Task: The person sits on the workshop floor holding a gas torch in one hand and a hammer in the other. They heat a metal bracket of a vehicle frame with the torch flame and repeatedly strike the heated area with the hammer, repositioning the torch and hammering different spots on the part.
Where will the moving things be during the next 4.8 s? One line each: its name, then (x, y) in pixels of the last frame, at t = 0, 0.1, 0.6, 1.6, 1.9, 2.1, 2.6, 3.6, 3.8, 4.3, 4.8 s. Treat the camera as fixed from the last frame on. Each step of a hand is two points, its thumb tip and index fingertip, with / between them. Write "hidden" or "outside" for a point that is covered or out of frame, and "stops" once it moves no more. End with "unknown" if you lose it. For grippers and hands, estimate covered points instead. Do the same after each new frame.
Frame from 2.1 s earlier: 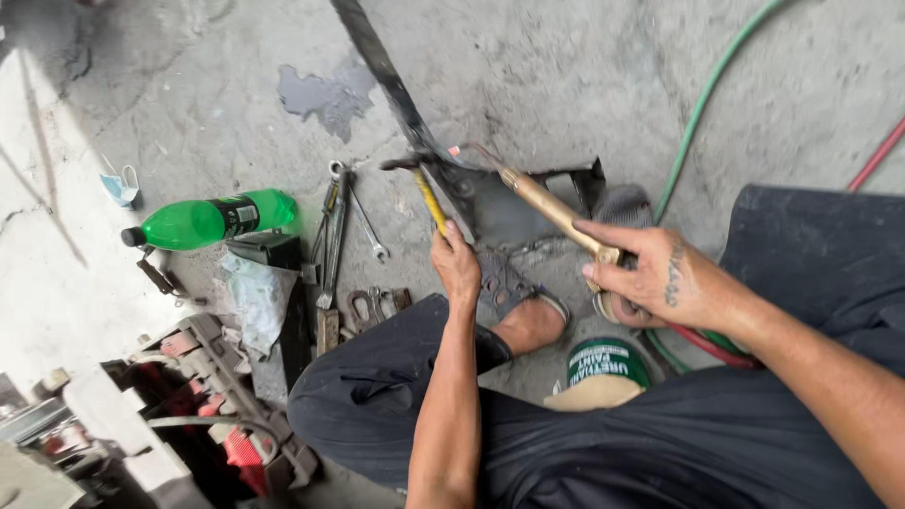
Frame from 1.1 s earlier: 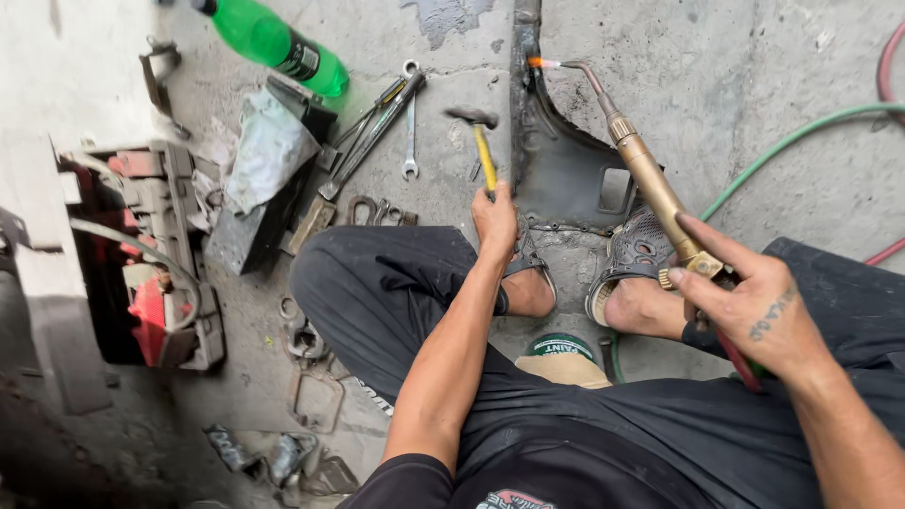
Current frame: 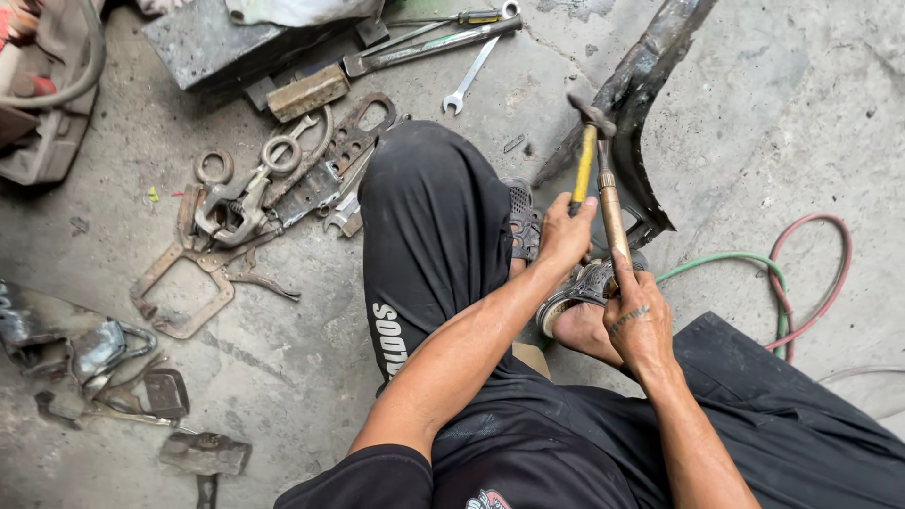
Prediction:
yellow-handled hammer: (584, 165) (579, 166) (549, 165) (611, 168) (613, 168) (615, 174) (628, 179) (529, 63) (505, 53) (516, 71) (528, 80)
brass gas torch with hoses: (612, 219) (614, 215) (614, 203) (610, 234) (599, 212) (595, 213) (605, 213) (614, 218) (617, 216) (603, 221) (602, 227)
left hand: (591, 200)/(585, 210) (592, 198)/(584, 211) (574, 186)/(568, 199) (622, 191)/(624, 193) (623, 197)/(622, 204) (626, 203)/(625, 211) (637, 204)/(633, 214) (522, 92)/(549, 86) (506, 72)/(526, 68) (515, 92)/(537, 98) (527, 106)/(543, 113)
right hand: (621, 299)/(615, 249) (626, 294)/(619, 245) (630, 273)/(623, 229) (608, 288)/(603, 244) (589, 295)/(610, 244) (579, 284)/(608, 244) (596, 294)/(614, 240) (623, 293)/(618, 237) (623, 296)/(618, 239) (616, 300)/(610, 245) (611, 304)/(606, 251)

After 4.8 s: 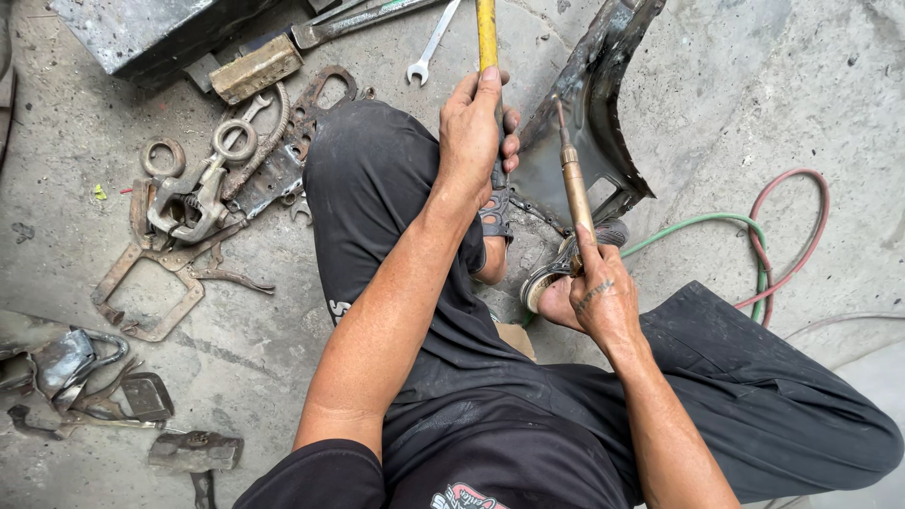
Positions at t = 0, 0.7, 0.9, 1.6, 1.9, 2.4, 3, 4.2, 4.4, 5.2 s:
yellow-handled hammer: (488, 42) (513, 78) (520, 101) (525, 122) (534, 139) (551, 132) (519, 106) (526, 110) (538, 65) (585, 80)
brass gas torch with hoses: (577, 198) (588, 179) (588, 183) (590, 189) (598, 190) (624, 189) (624, 197) (648, 129) (650, 128) (675, 125)
left hand: (489, 71)/(507, 79) (517, 114)/(523, 132) (528, 135)/(520, 141) (521, 152)/(516, 170) (533, 163)/(525, 179) (545, 152)/(531, 161) (529, 126)/(520, 142) (533, 129)/(529, 136) (547, 109)/(545, 119) (576, 107)/(563, 120)
right hand: (589, 276)/(583, 222) (596, 259)/(593, 203) (597, 265)/(593, 210) (594, 272)/(592, 218) (602, 272)/(602, 217) (617, 284)/(630, 225) (621, 287)/(630, 233) (683, 221)/(668, 152) (687, 215)/(670, 155) (698, 218)/(693, 155)

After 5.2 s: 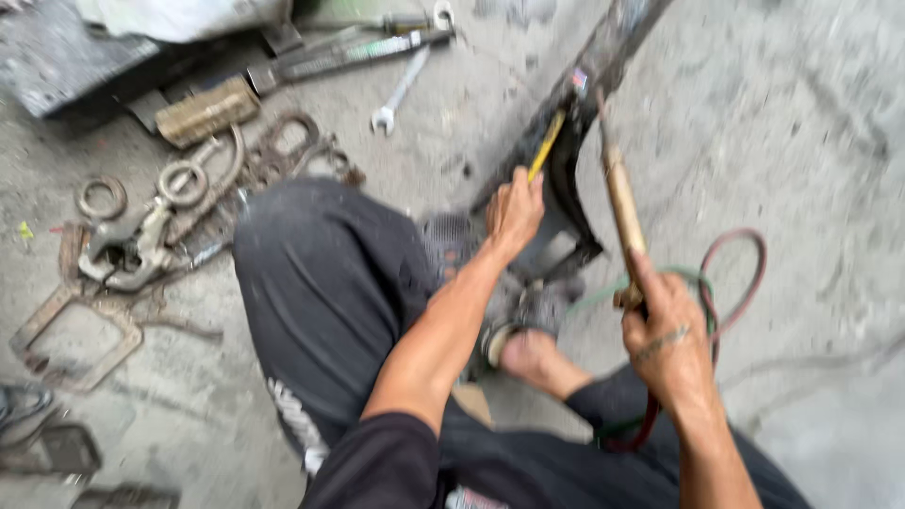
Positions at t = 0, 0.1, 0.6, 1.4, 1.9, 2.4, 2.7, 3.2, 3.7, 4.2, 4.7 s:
yellow-handled hammer: (546, 144) (546, 127) (547, 82) (563, 114) (552, 110) (558, 124) (544, 75) (553, 77) (553, 72) (562, 74) (532, 75)
brass gas torch with hoses: (624, 212) (621, 211) (654, 208) (662, 221) (643, 209) (651, 200) (651, 199) (654, 193) (664, 197) (669, 210) (662, 232)
left hand: (536, 169)/(524, 179) (544, 158)/(532, 166) (544, 120)/(531, 134) (548, 146)/(538, 159) (549, 141)/(535, 117) (553, 151)/(547, 141) (538, 113)/(532, 114) (550, 115)/(540, 110) (550, 113)/(540, 107) (549, 125)/(539, 126) (526, 130)/(516, 132)
right hand: (642, 304)/(639, 244) (633, 305)/(632, 247) (653, 309)/(666, 251) (659, 314)/(676, 260) (656, 303)/(654, 242) (669, 299)/(665, 234) (662, 300)/(660, 232) (665, 293)/(668, 229) (670, 297)/(678, 237) (667, 313)/(678, 251) (658, 338)/(667, 273)

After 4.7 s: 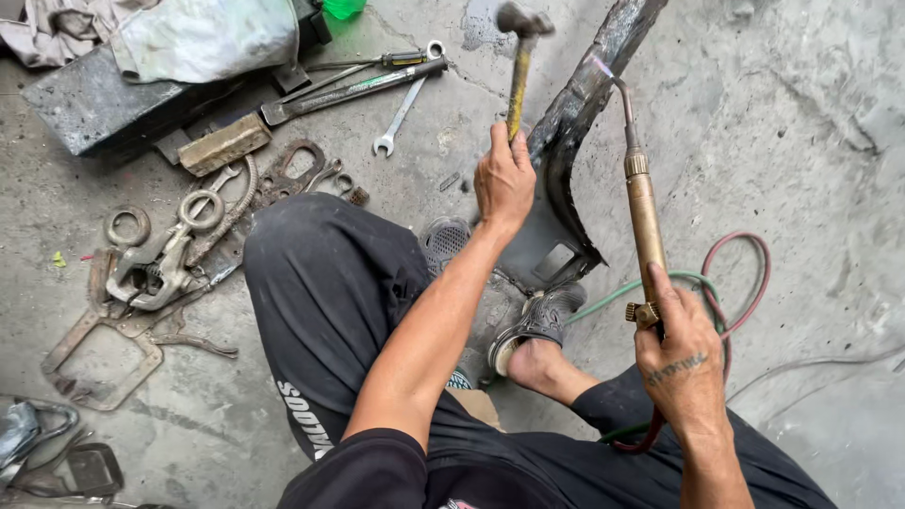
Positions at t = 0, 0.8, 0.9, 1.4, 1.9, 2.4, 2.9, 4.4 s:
yellow-handled hammer: (518, 93) (527, 124) (526, 129) (535, 124) (533, 122) (515, 134) (498, 145) (497, 179)
brass gas torch with hoses: (646, 226) (629, 243) (637, 239) (660, 255) (654, 266) (641, 280) (646, 284) (594, 276)
left hand: (516, 144)/(507, 146) (518, 154)/(515, 152) (517, 153)/(520, 160) (524, 151)/(513, 154) (517, 154)/(506, 158) (509, 167)/(498, 171) (493, 185)/(484, 191) (492, 196)/(490, 209)
right hand: (653, 329)/(654, 264) (629, 336)/(638, 276) (634, 337)/(646, 281) (645, 347)/(668, 293) (641, 363)/(665, 309) (633, 374)/(655, 324) (630, 380)/(651, 328) (584, 332)/(585, 295)

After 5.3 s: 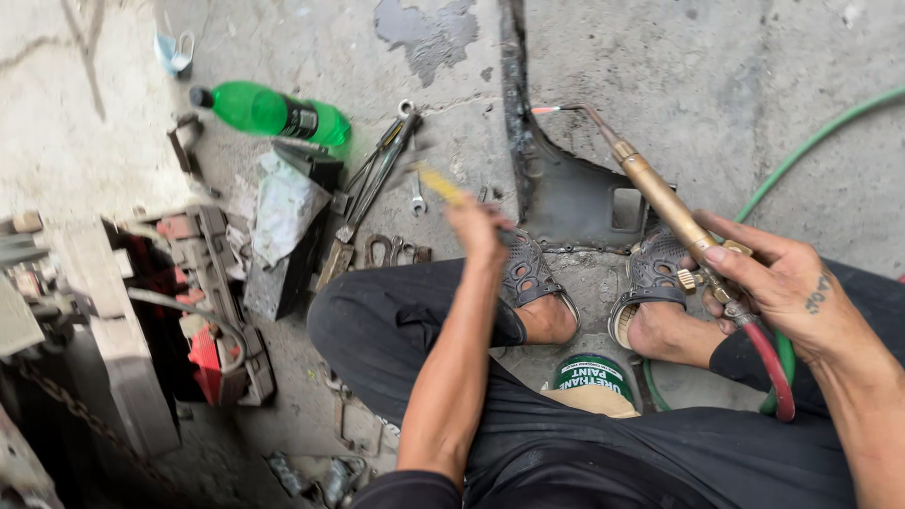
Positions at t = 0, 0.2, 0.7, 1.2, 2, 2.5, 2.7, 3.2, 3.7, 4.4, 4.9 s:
yellow-handled hammer: (447, 189) (519, 175) (511, 167) (479, 172) (504, 139) (473, 146) (554, 161) (573, 191) (568, 198) (487, 235) (531, 236)
brass gas torch with hoses: (666, 202) (655, 205) (661, 196) (652, 204) (685, 188) (687, 194) (687, 200) (695, 208) (689, 216) (692, 225) (717, 221)
left hand: (468, 183)/(473, 188) (531, 191)/(536, 199) (522, 184)/(531, 196) (499, 177)/(511, 185) (512, 146)/(528, 155) (490, 158)/(511, 163) (564, 157)/(574, 172) (592, 186)/(604, 196) (589, 197)/(607, 209) (506, 213)/(534, 218) (535, 231)/(558, 239)
right hand: (712, 253)/(701, 225) (705, 246)/(696, 216) (713, 243)/(708, 206) (703, 251)/(696, 214) (745, 232)/(737, 198) (745, 237)/(737, 198) (743, 243)/(736, 201) (748, 253)/(745, 215) (740, 261)/(729, 229) (731, 266)/(722, 233) (748, 270)/(736, 229)

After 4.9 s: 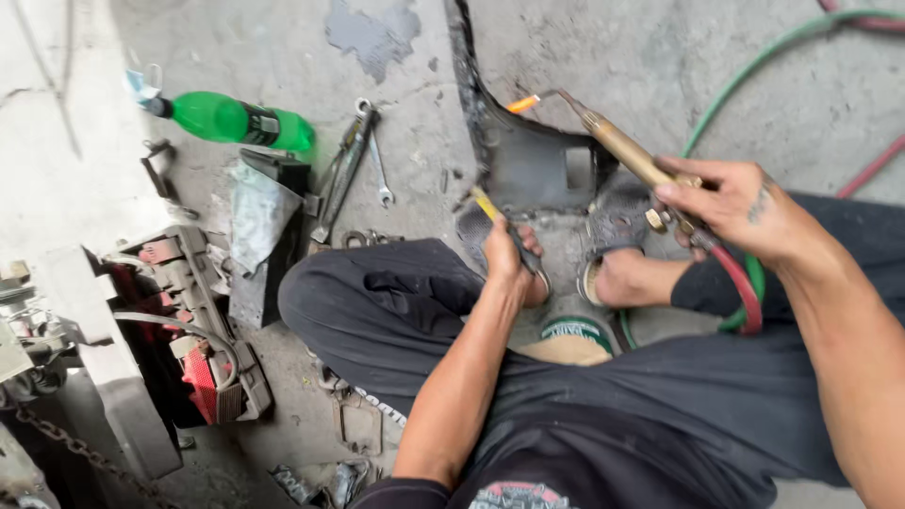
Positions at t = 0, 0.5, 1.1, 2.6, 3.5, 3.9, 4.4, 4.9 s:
yellow-handled hammer: (489, 209) (503, 202) (518, 156) (521, 189) (523, 172) (518, 162) (503, 172) (521, 174)
brass gas torch with hoses: (632, 156) (618, 163) (619, 153) (613, 165) (611, 158) (618, 156) (592, 175) (612, 164)
left hand: (492, 203)/(514, 209) (515, 196)/(529, 209) (531, 148)/(545, 159) (542, 178)/(555, 191) (534, 166)/(550, 181) (524, 159)/(541, 176) (516, 170)/(530, 185) (535, 175)/(553, 188)
right hand: (661, 190)/(653, 162) (653, 176)/(642, 157) (661, 180)/(657, 155) (645, 186)/(635, 155) (651, 196)/(645, 173) (652, 183)/(645, 162) (632, 195)/(625, 176) (651, 184)/(644, 163)

